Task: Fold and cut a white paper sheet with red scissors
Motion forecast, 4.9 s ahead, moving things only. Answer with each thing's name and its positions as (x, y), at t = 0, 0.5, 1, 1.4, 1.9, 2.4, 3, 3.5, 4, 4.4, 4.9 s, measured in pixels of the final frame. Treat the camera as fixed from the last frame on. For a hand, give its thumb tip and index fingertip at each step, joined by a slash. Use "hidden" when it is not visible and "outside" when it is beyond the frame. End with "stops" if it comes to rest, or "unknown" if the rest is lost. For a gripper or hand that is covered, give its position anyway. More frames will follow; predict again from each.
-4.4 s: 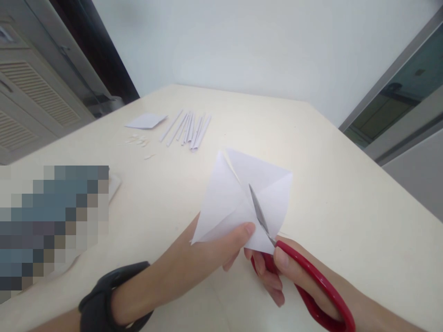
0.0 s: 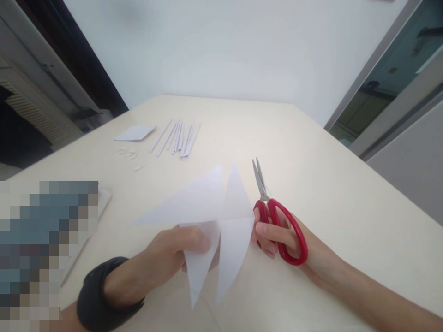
white square paper sheet with diagonal cuts: (219, 221) (220, 246) (234, 210) (239, 202) (215, 174) (212, 173) (212, 175) (212, 175) (215, 178) stops
red-handled scissors: (271, 212) (268, 211) (284, 206) (296, 208) (276, 218) (281, 219) (259, 256) stops
right hand: (258, 222)/(264, 238) (250, 244)/(254, 228) (260, 229)/(269, 228) (260, 230)/(271, 223) (275, 213)/(257, 232) (312, 229)/(250, 225) (254, 274)/(232, 278) (253, 268)/(231, 274) (251, 269)/(234, 277) (250, 262)/(237, 279) (244, 269)/(241, 280)

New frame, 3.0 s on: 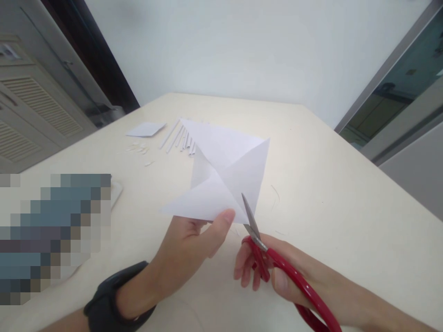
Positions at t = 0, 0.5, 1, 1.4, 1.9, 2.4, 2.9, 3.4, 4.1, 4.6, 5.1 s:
left hand: (226, 212)/(210, 240) (226, 210)/(208, 240) (227, 212)/(209, 244) (227, 213)/(209, 243) (227, 215)/(208, 245) (229, 215)/(211, 247) (233, 216)/(217, 250) (233, 216)/(215, 250) stops
right hand: (267, 277)/(240, 279) (265, 271)/(239, 275) (262, 271)/(242, 278) (262, 264)/(246, 280) (254, 270)/(250, 282) (254, 274)/(256, 286) (257, 278)/(259, 291) (255, 277)/(261, 291) (255, 269)/(260, 287) (254, 273)/(259, 286) (259, 278)/(260, 290)

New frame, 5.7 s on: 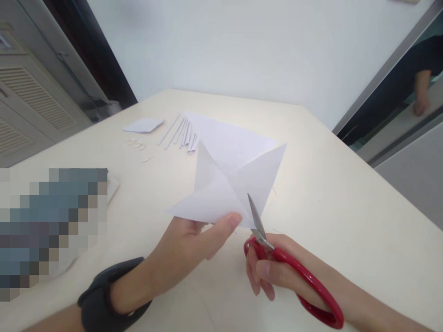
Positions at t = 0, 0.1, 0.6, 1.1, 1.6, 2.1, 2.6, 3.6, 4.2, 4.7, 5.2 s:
white square paper sheet with diagonal cuts: (230, 176) (231, 176) (233, 172) (232, 171) (220, 185) (226, 180) (227, 178) (233, 182) (233, 181) (232, 183) (234, 190)
red-handled scissors: (273, 255) (273, 254) (273, 253) (272, 252) (273, 251) (273, 250) (274, 249) (275, 249) (273, 249) stops
right hand: (258, 275)/(260, 286) (258, 277)/(263, 287) (259, 272)/(270, 299) (257, 266)/(272, 287) (257, 272)/(261, 281) (268, 275)/(276, 286) (272, 271)/(280, 282) (260, 268)/(268, 279) (262, 268)/(273, 281) (262, 266)/(273, 280) (260, 262)/(263, 271)

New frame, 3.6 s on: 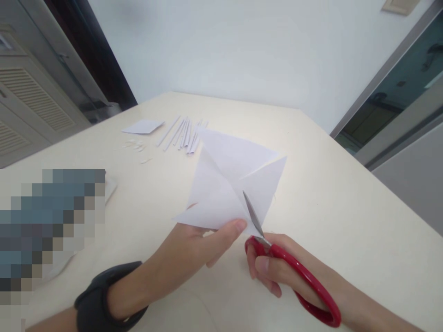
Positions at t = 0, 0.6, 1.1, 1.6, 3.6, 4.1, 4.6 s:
white square paper sheet with diagonal cuts: (232, 184) (232, 183) (231, 184) (233, 191) (235, 196) stops
left hand: (237, 220)/(213, 258) (237, 220)/(212, 256) (235, 213)/(209, 252) (236, 216)/(215, 252) (238, 221)/(230, 247) stops
right hand: (258, 271)/(267, 282) (261, 272)/(272, 285) (261, 269)/(272, 284) (259, 265)/(262, 274) (251, 266)/(268, 282) unknown

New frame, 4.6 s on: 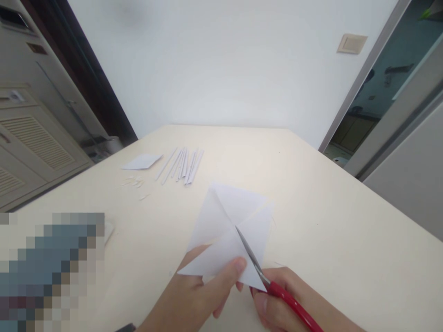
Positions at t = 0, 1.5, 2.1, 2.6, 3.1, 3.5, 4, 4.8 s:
left hand: (240, 259)/(230, 291) (238, 256)/(217, 302) (239, 256)/(219, 302) (241, 257)/(222, 303) (239, 256)/(226, 304) (241, 257)/(224, 303) (239, 254)/(219, 303) (236, 251)/(216, 303)
right hand: (248, 319)/outside (251, 291)/outside (252, 293)/outside (252, 293)/outside (248, 297)/outside (251, 294)/(280, 329) (255, 298)/(278, 325) (266, 279)/(286, 327)

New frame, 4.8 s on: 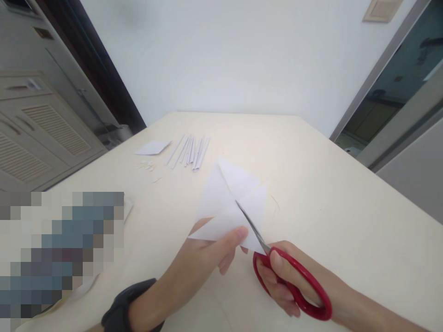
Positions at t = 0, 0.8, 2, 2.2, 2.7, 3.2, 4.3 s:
white square paper sheet with diagonal cuts: (234, 201) (205, 183) (258, 239) (255, 230) (251, 231) (253, 236) (253, 273)
red-handled scissors: (275, 258) (268, 242) (277, 217) stops
left hand: (240, 227)/(222, 267) (218, 201)/(191, 228) (261, 272)/(243, 308) (254, 255)/(250, 268) (253, 228)/(255, 229) (252, 232)/(256, 217) (253, 237)/(254, 239)
right hand: (267, 250)/(282, 290) (263, 255)/(267, 259) (284, 203)/(271, 218) (278, 214)/(271, 223) (273, 219)/(267, 224) (274, 220)/(274, 226) (269, 230)/(267, 229)

